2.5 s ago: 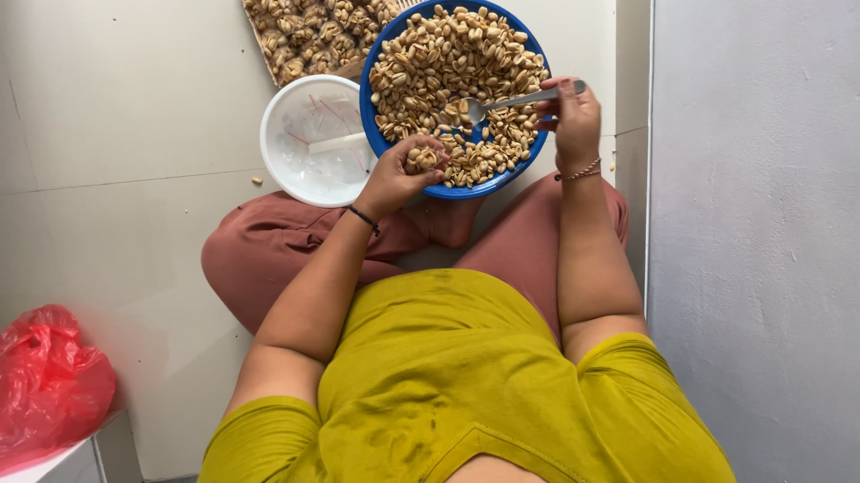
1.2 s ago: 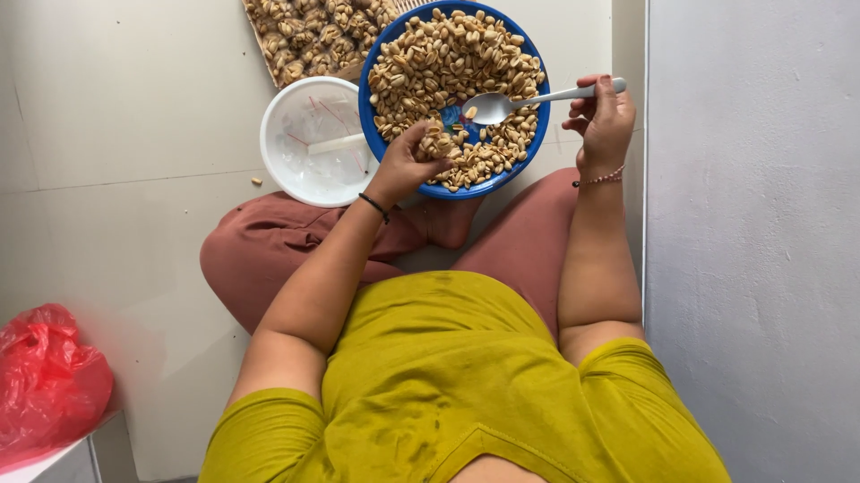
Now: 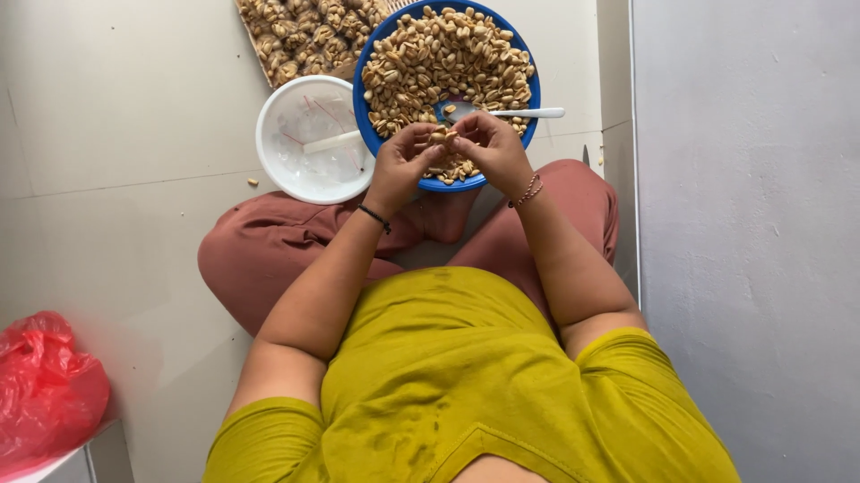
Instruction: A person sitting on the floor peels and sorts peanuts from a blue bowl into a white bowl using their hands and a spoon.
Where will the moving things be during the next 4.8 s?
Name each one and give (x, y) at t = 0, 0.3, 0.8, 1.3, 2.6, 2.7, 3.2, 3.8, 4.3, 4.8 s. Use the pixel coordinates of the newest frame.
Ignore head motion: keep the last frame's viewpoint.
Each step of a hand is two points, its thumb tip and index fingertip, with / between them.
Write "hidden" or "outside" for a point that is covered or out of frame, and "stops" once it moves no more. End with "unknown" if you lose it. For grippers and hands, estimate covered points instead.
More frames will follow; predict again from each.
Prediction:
small filled peanut packet: (441, 138) (446, 146) (450, 143) (450, 148) (440, 136) (442, 132) (430, 119) outside outside outside
left hand: (449, 150)/(445, 130) (439, 145)/(443, 142) (442, 142)/(447, 135) (448, 137)/(448, 129) (462, 148)/(450, 117) (456, 140)/(450, 128) (437, 139)/(430, 122) (371, 79)/(355, 43) (374, 78)/(368, 53) (372, 81)/(373, 61)
right hand: (451, 143)/(453, 131) (449, 149)/(454, 144) (453, 142)/(453, 146) (457, 135)/(455, 141) (458, 127)/(457, 123) (456, 129)/(455, 121) (436, 131)/(440, 103) outside outside outside

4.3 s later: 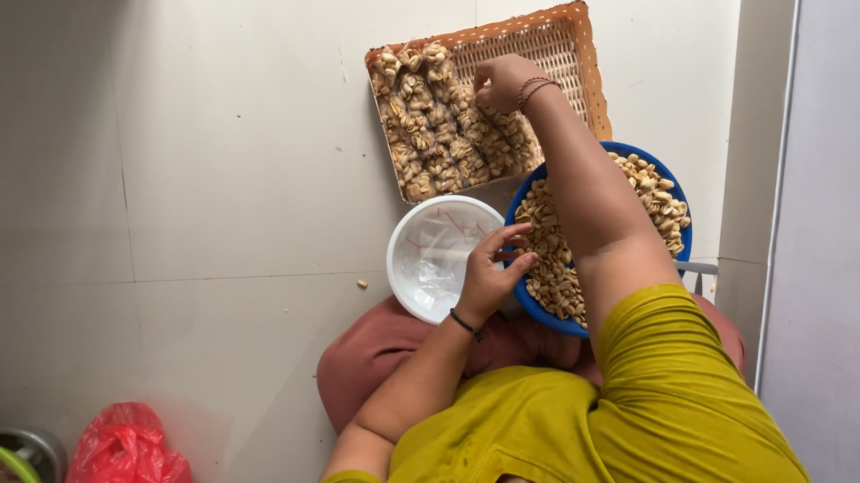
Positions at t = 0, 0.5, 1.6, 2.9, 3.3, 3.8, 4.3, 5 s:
small empty clear plastic bag: hidden hidden hidden (430, 240) (456, 269) (455, 270) (543, 319) (552, 322)
left hand: (536, 259)/(530, 227) (534, 263)/(532, 234) (532, 265)/(530, 235) (425, 241)/(428, 239) (473, 270)/(456, 275) (453, 263)/(449, 266) (522, 301)/(521, 305) (564, 331)/(555, 319)
right hand: (484, 99)/(480, 94) (481, 92)/(481, 102) (480, 65)/(497, 84) (682, 313)/(664, 303) (617, 351)/(606, 347) (614, 342)/(605, 335) (545, 333)/(550, 316) (561, 332)/(547, 323)

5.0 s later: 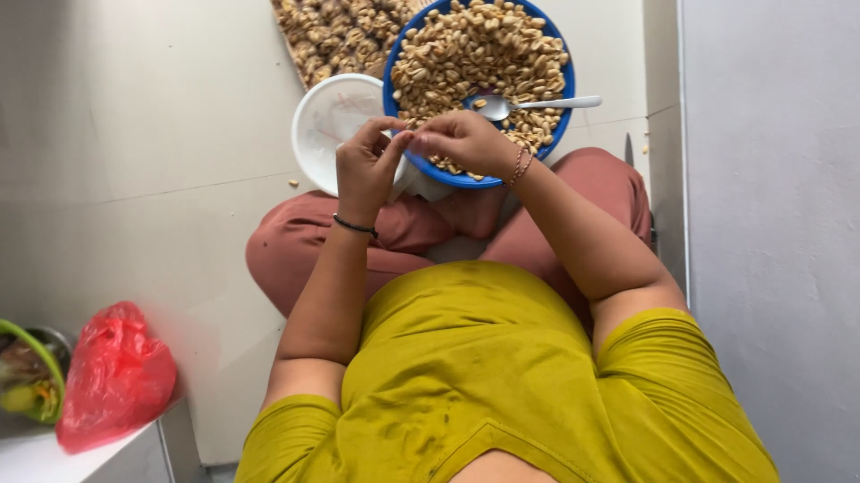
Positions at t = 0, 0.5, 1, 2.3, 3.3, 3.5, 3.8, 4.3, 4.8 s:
small empty clear plastic bag: (407, 134) (429, 138) (432, 135) (441, 145) stops
left hand: (409, 134)/(404, 127) (447, 152)/(431, 153) (429, 150)/(427, 149) (442, 161)/(447, 121) (450, 162)/(446, 125) (450, 161)/(443, 125) (446, 156)/(436, 120) (447, 166)/(439, 121) (454, 163)/(443, 126)
right hand: (421, 145)/(414, 144) (452, 145)/(456, 141) (444, 143)/(455, 151) (450, 161)/(442, 158) (467, 154)/(451, 157) (470, 151)/(449, 149) (457, 154)/(441, 164) (461, 161)/(440, 136) (459, 152)/(446, 158)

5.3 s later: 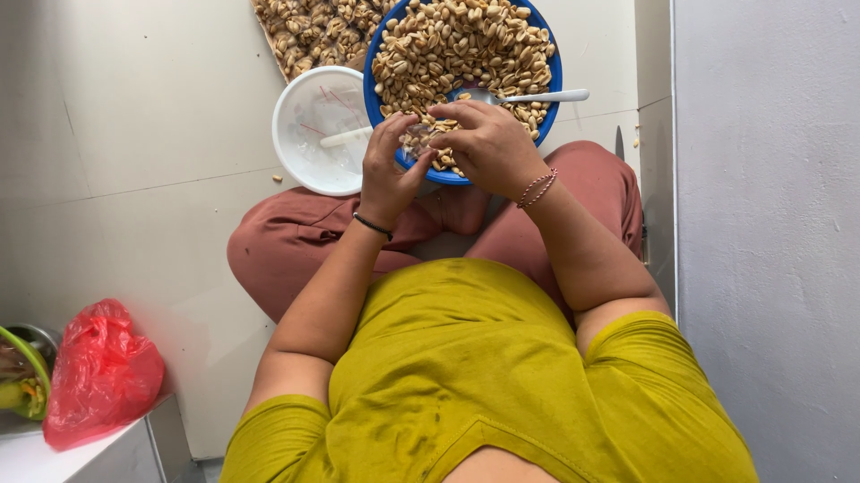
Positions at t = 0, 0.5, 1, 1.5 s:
left hand: (436, 153)/(415, 116) (440, 155)/(421, 117) (446, 155)/(417, 115) (421, 153)/(426, 143)

